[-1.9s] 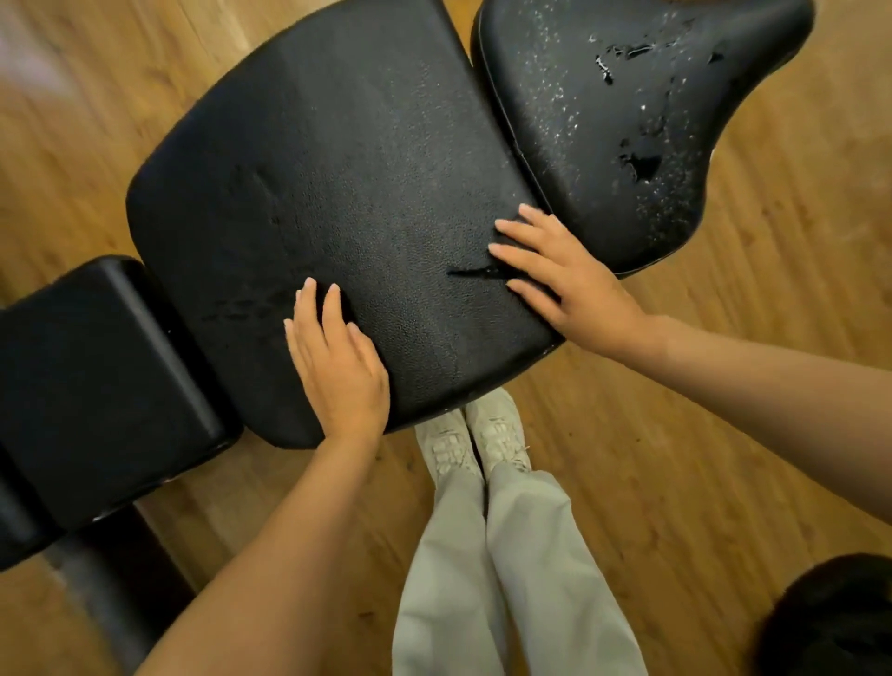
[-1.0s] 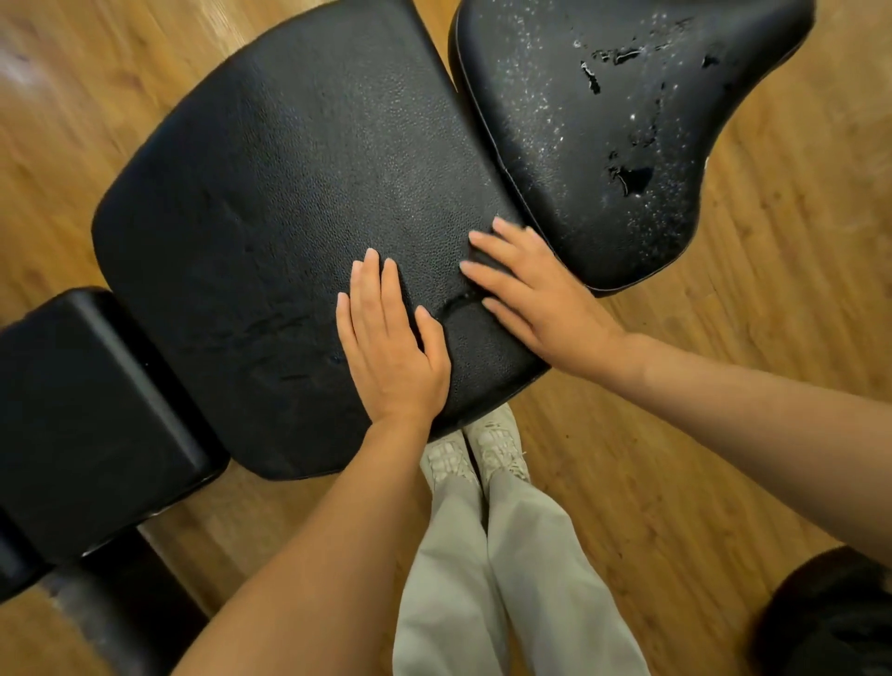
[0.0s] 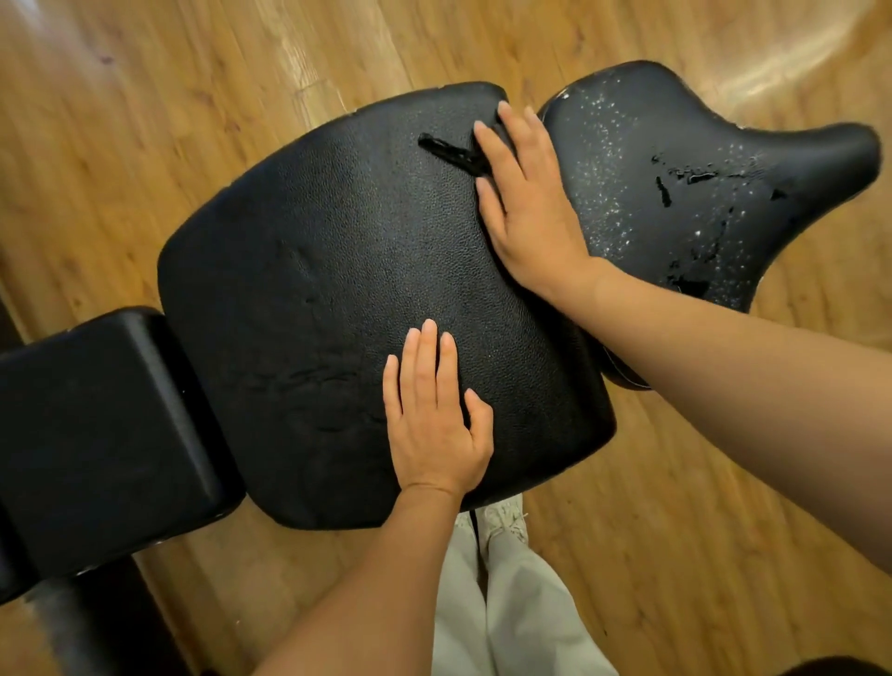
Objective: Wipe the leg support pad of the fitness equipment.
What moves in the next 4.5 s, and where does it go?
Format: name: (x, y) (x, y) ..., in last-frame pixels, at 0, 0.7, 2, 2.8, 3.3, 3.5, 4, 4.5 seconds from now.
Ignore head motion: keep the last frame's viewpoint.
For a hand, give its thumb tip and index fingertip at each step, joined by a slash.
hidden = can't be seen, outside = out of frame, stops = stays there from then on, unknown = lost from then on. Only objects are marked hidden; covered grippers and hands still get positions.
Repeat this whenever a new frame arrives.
small dark grey cleaning cloth with loop: (505, 164) (498, 128) (423, 110) (561, 132) (567, 181) (557, 154) (599, 269) (615, 307)
left hand: (462, 387)/(436, 331) (464, 385)/(438, 331) (461, 383)/(438, 331) (480, 338)/(432, 307) stops
right hand: (481, 177)/(484, 132) (469, 143)/(474, 91) (410, 136)/(398, 91) (541, 164)/(539, 133) (565, 199)/(549, 170) (559, 170)/(541, 147) (596, 284)/(571, 246) (599, 336)/(590, 287)

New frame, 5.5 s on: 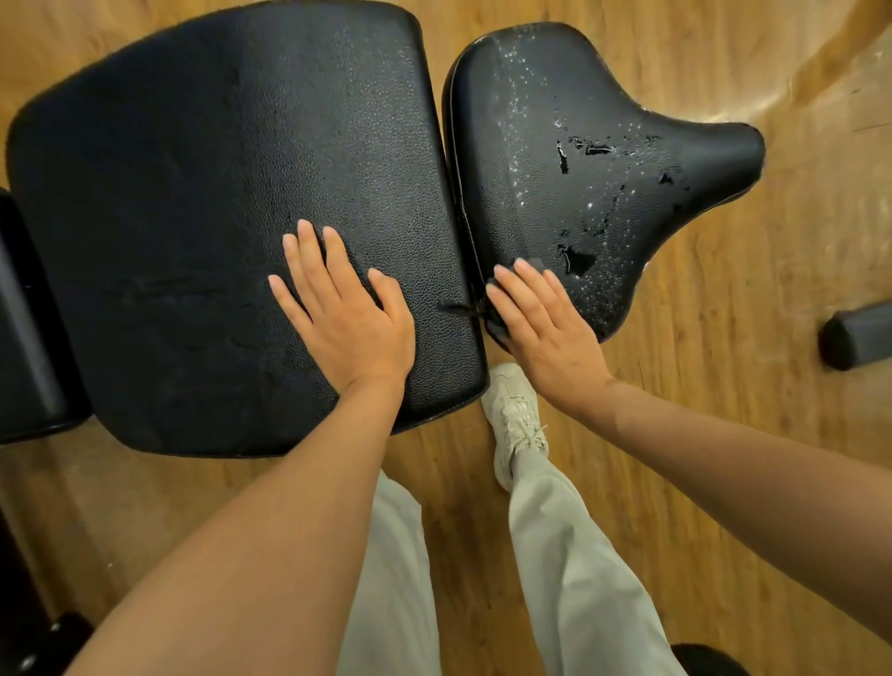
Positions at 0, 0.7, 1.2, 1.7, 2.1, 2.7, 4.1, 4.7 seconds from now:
small dark grey cleaning cloth with loop: (521, 309) (538, 317) (517, 275) (504, 166) (519, 263) (501, 108) (498, 50) (521, 65)
left hand: (365, 272)/(319, 235) (365, 273)/(318, 235) (365, 274)/(321, 236) (377, 274)/(364, 228) (394, 215)/(379, 163) (398, 191)/(375, 133) (403, 201)/(377, 135) (403, 202)/(377, 137)
right hand: (507, 315)/(503, 272) (524, 335)/(521, 293) (500, 291)/(505, 243) (478, 184)/(494, 128) (498, 286)/(501, 233) (473, 130)/(492, 79) (480, 65)/(485, 49) (504, 77)/(512, 46)

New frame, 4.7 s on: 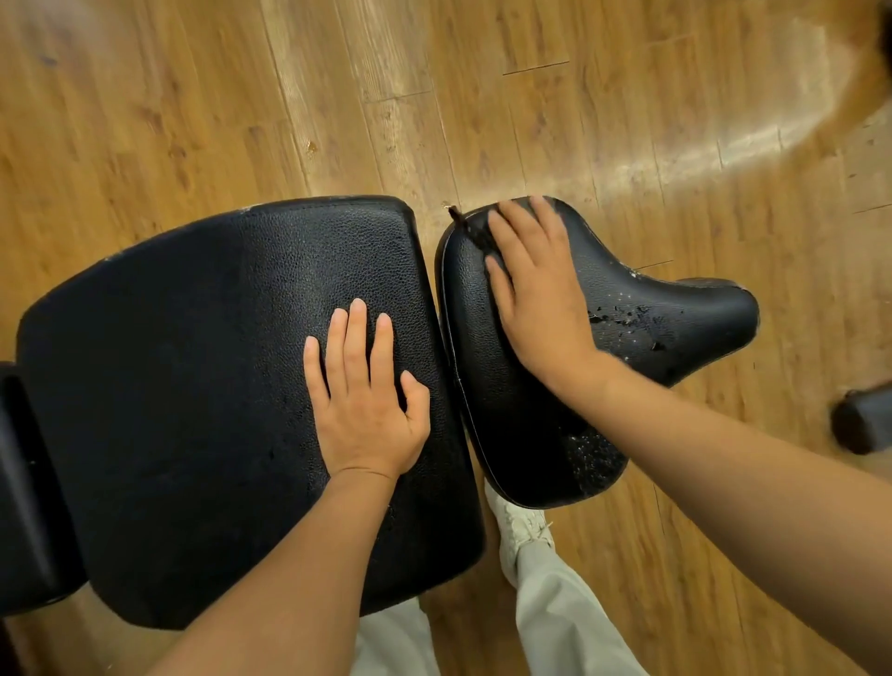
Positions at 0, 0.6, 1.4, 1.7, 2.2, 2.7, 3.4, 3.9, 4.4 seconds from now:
small dark grey cleaning cloth with loop: (511, 240) (526, 261) (541, 358) (558, 454) (557, 416) (561, 442) (625, 449) (606, 413) (605, 452)
left hand: (398, 369)/(372, 312) (400, 367)/(372, 313) (405, 367)/(371, 313) (412, 366)/(373, 314) (412, 366)/(375, 316) (441, 476)/(411, 423) (452, 500)/(421, 445) (455, 502)/(423, 448) (456, 501)/(427, 451)
right hand: (495, 254)/(502, 218) (503, 267)/(506, 228) (516, 367)/(522, 328) (530, 460)/(531, 425) (535, 427)/(538, 389) (535, 452)/(539, 413) (607, 456)/(619, 417) (577, 429)/(582, 386) (579, 472)/(579, 430)

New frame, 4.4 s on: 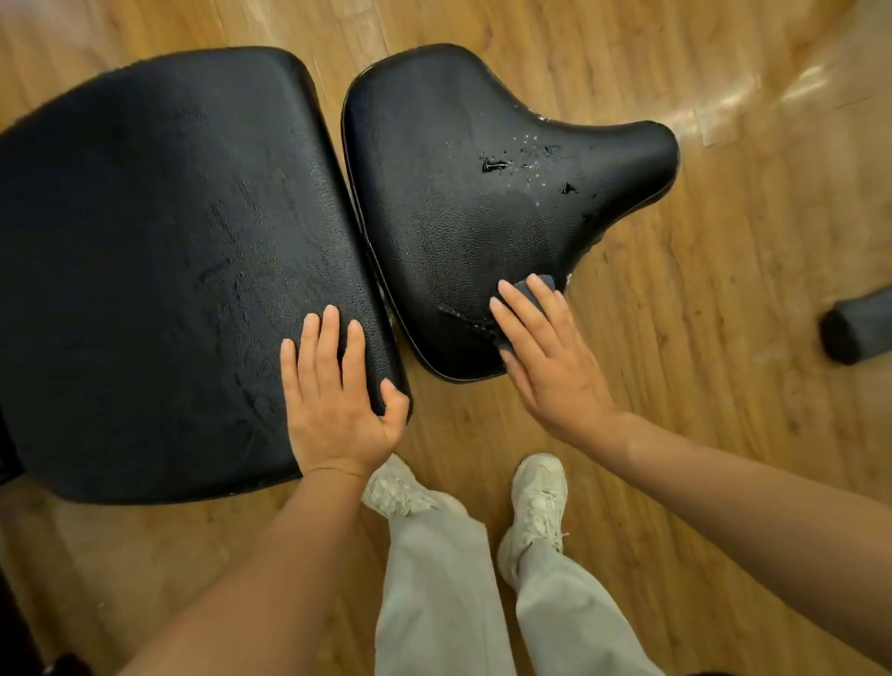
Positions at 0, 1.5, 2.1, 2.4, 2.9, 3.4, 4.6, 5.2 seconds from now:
small dark grey cleaning cloth with loop: (528, 315) (513, 236) (476, 108) (486, 145) (509, 117) (510, 103) (552, 277) (580, 226)
left hand: (377, 372)/(344, 323) (356, 315)/(324, 277) (346, 273)/(315, 225) (345, 276)/(317, 225) (345, 277)/(316, 227) (343, 275)/(313, 225) stops
right hand: (504, 339)/(501, 295) (487, 258)/(480, 210) (446, 121)/(458, 74) (454, 164)/(460, 114) (476, 131)/(492, 83) (482, 93)/(508, 67) (526, 299)/(527, 254) (554, 251)/(562, 204)

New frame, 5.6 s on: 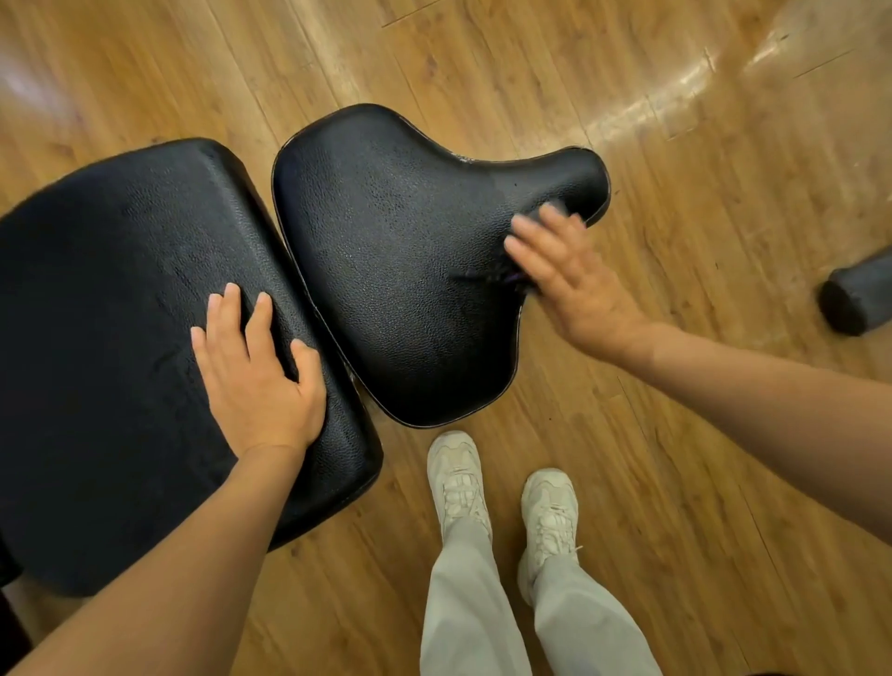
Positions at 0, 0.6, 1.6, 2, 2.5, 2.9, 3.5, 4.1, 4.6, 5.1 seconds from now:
small dark grey cleaning cloth with loop: (539, 248) (549, 205) (462, 165) (473, 181) (379, 173) (443, 285) (449, 305) outside hidden hidden
left hand: (287, 337)/(252, 299) (288, 338)/(252, 300) (288, 341)/(254, 300) (289, 340)/(255, 300) (291, 341)/(256, 298) (292, 339)/(255, 300) (306, 410)/(275, 367) outside unknown
right hand: (534, 263)/(518, 225) (529, 219)/(526, 176) (436, 167)/(455, 144) (449, 191)/(462, 148) (355, 198)/(370, 156) (424, 319)/(412, 279) (403, 333)/(421, 310) unknown

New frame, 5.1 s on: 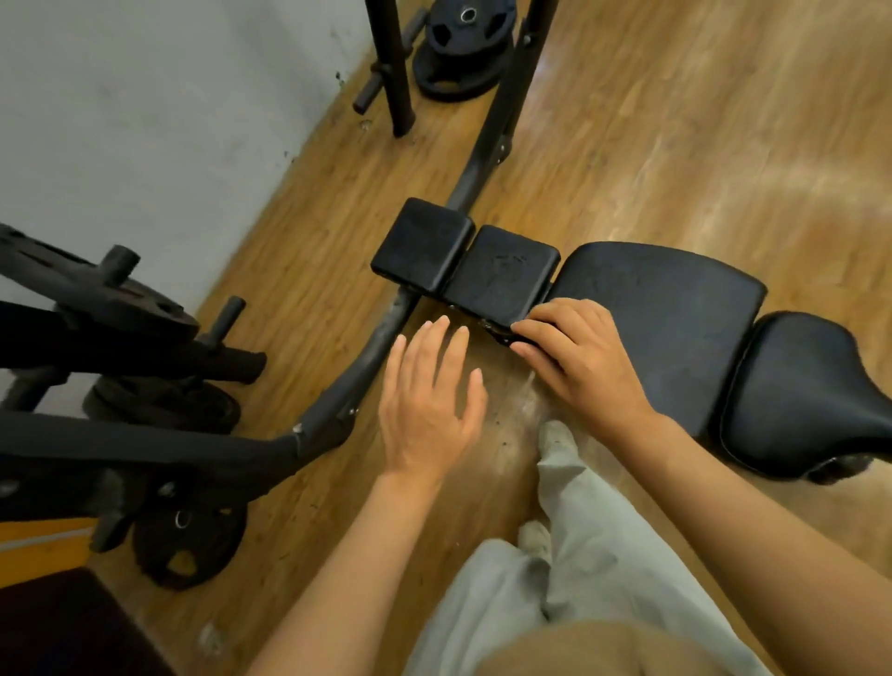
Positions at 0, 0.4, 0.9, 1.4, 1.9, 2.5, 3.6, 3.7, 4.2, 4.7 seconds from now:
small dark grey cleaning cloth with loop: (551, 337) (518, 289) (439, 297) (403, 284) (411, 285) (401, 284) (407, 275) (421, 280) (417, 280) (454, 298)
left hand: (468, 367)/(453, 327) (446, 306)/(430, 275) (399, 300)/(389, 281) (381, 288)/(374, 271) (381, 281)/(378, 262) (377, 279)/(372, 262) (386, 278)/(377, 259) (391, 278)/(384, 260) (403, 283)/(396, 264) (426, 292)/(425, 274)
right hand: (518, 335)/(521, 321) (499, 288)/(500, 283) (426, 297)/(428, 290) (393, 291)/(395, 280) (414, 298)/(401, 283) (399, 293)/(393, 274) (414, 284)/(402, 265) (423, 289)/(419, 269) (427, 292)/(409, 274) (456, 302)/(447, 288)

